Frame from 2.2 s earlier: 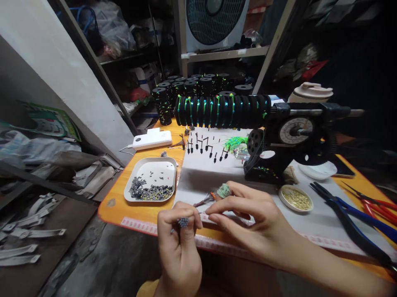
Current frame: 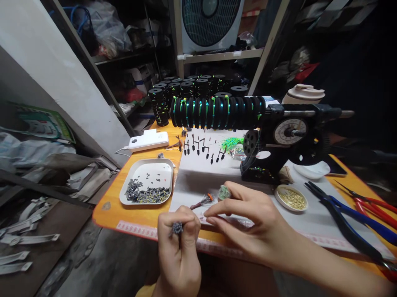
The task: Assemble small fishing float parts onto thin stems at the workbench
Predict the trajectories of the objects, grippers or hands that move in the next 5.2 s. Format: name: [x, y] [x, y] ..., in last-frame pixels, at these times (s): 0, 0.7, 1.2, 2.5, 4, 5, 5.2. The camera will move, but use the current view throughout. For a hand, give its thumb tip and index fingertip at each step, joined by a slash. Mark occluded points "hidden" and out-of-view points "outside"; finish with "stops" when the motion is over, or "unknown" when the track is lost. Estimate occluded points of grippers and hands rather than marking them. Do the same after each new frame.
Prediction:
bundle of grey rubber stoppers on wires: [177, 228] [186, 234] [165, 232] hidden hidden [164, 198] [164, 201]
bundle of pale green rubber stoppers: [223, 193] [223, 194] [223, 192] [226, 181] [225, 178] [218, 192] [218, 195]
left hand: [188, 222]/[194, 227] [193, 227]/[197, 225] [179, 223]/[181, 226] [154, 233]/[168, 235] [153, 183]/[157, 188] [194, 210]/[191, 206] [197, 215]/[190, 205]
right hand: [214, 212]/[205, 218] [213, 214]/[204, 219] [217, 217]/[213, 224] [224, 200]/[214, 203] [220, 198]/[221, 204] [214, 215]/[221, 229] [219, 224]/[226, 236]

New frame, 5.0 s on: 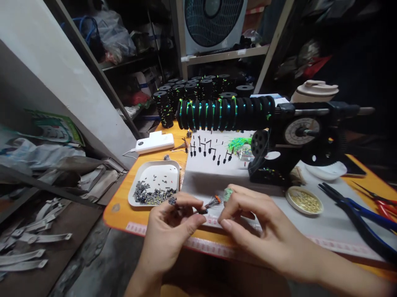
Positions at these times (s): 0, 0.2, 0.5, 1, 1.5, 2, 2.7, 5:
bundle of grey rubber stoppers on wires: [172, 200] [173, 204] [177, 206] [184, 205] [184, 206] [183, 208] [184, 208] [206, 207]
bundle of pale green rubber stoppers: [227, 195] [227, 198] [228, 195] [226, 196] [223, 207] [224, 208] [223, 207] hidden
small dark tubular float part: [203, 212] [206, 217] [209, 218] [214, 222] [216, 223] [216, 225] [216, 226] hidden
left hand: [203, 213]/[200, 209] [207, 219]/[199, 208] [208, 218]/[202, 212] [213, 219]/[207, 228] [214, 219]/[210, 219] [213, 220]/[210, 221] [214, 220]/[211, 221] [225, 214]/[217, 220]
right hand: [224, 219]/[232, 233] [230, 227]/[238, 241] [226, 223]/[234, 237] [223, 217]/[228, 230] [233, 237]/[244, 244] [234, 238]/[245, 245] [234, 237]/[244, 241] [225, 226]/[220, 222]

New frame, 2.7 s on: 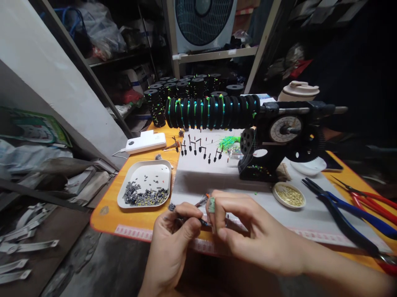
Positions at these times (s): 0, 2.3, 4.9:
bundle of grey rubber stoppers on wires: [172, 207] [193, 206] [210, 273]
bundle of pale green rubber stoppers: [212, 205] hidden [268, 247]
blue and black handled pliers: [336, 206] [336, 206] [260, 258]
small dark tubular float part: [204, 224] hidden [223, 240]
left hand: [202, 218]/[199, 219] [212, 212]/[205, 218] [213, 240]/[217, 261]
right hand: [221, 234]/[230, 237] [213, 223]/[208, 220] [260, 291]/[247, 246]

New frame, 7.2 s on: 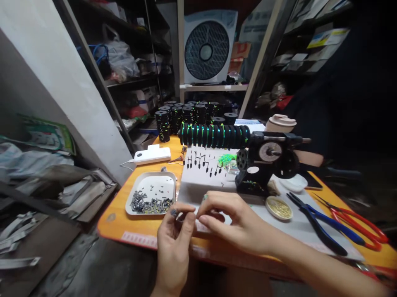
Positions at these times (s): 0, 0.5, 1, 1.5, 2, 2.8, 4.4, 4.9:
bundle of grey rubber stoppers on wires: [174, 212] [201, 212] [193, 230] [195, 232] [185, 231] [169, 227] [209, 167] [209, 205]
bundle of pale green rubber stoppers: [206, 197] [218, 192] [216, 199] [217, 200] [216, 202] [216, 199] hidden [263, 216]
left hand: [192, 213]/[192, 213] [204, 213]/[205, 222] [190, 224]/[195, 224] [190, 228]/[196, 224] [193, 221]/[195, 226] [186, 218]/[186, 224] [229, 173]/[224, 167] [224, 210]/[216, 224]
right hand: [200, 217]/[201, 224] [208, 207]/[204, 213] [209, 215]/[201, 220] [210, 217]/[202, 221] [211, 221]/[208, 229] [214, 222]/[211, 225] [241, 200]/[245, 213] [253, 231]/[249, 234]

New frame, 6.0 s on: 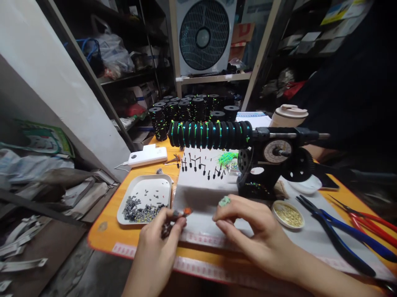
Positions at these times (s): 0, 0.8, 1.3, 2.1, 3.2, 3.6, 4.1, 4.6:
bundle of grey rubber stoppers on wires: [174, 216] [186, 223] [181, 234] [188, 235] [177, 242] [194, 252] [185, 250] [188, 255]
bundle of pale green rubber stoppers: [225, 201] [223, 208] [227, 206] [224, 211] [228, 211] [223, 218] stops
bundle of orange rubber stoppers on wires: [183, 214] [196, 225] [192, 238] [198, 238] [184, 245] [202, 252] [195, 252] [199, 255]
left hand: [186, 217]/[183, 223] [203, 228]/[202, 227] [199, 236]/[199, 249] [207, 234]/[208, 245] [189, 239]/[197, 257] [203, 247]/[209, 248] [194, 244]/[200, 249] [195, 249]/[201, 251]
right hand: [221, 219]/[220, 228] [218, 233]/[218, 242] [218, 229]/[213, 235] [218, 238]/[217, 249] [223, 234]/[211, 241] [220, 244]/[217, 251] [225, 248]/[218, 252] [225, 243]/[217, 248]

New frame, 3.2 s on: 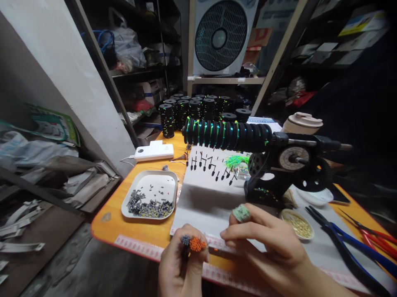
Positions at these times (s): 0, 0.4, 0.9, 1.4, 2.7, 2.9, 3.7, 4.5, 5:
bundle of grey rubber stoppers on wires: [185, 241] [204, 252] [194, 250] [197, 254] [215, 226] [219, 228] [204, 229] [198, 226] [99, 259]
bundle of pale green rubber stoppers: [241, 214] [234, 221] [232, 219] [235, 218] [241, 205] [239, 210] [245, 199] [235, 216] [253, 218]
bundle of orange rubber stoppers on wires: [197, 244] [217, 253] [209, 252] [212, 256] [207, 221] stops
left hand: [200, 239]/[205, 258] [214, 249]/[218, 250] [204, 245]/[210, 250] [204, 249]/[210, 252] [219, 229]/[220, 242] [220, 230]/[221, 240] [212, 232]/[210, 242] [206, 228]/[208, 243] [130, 242]/[122, 247]
right hand: [234, 237]/[222, 243] [229, 247]/[227, 254] [235, 252]/[228, 255] [236, 247]/[228, 251] [229, 225]/[225, 227] [228, 229]/[222, 230] [235, 217]/[234, 225] [229, 238]/[223, 243] [243, 247]/[232, 243]

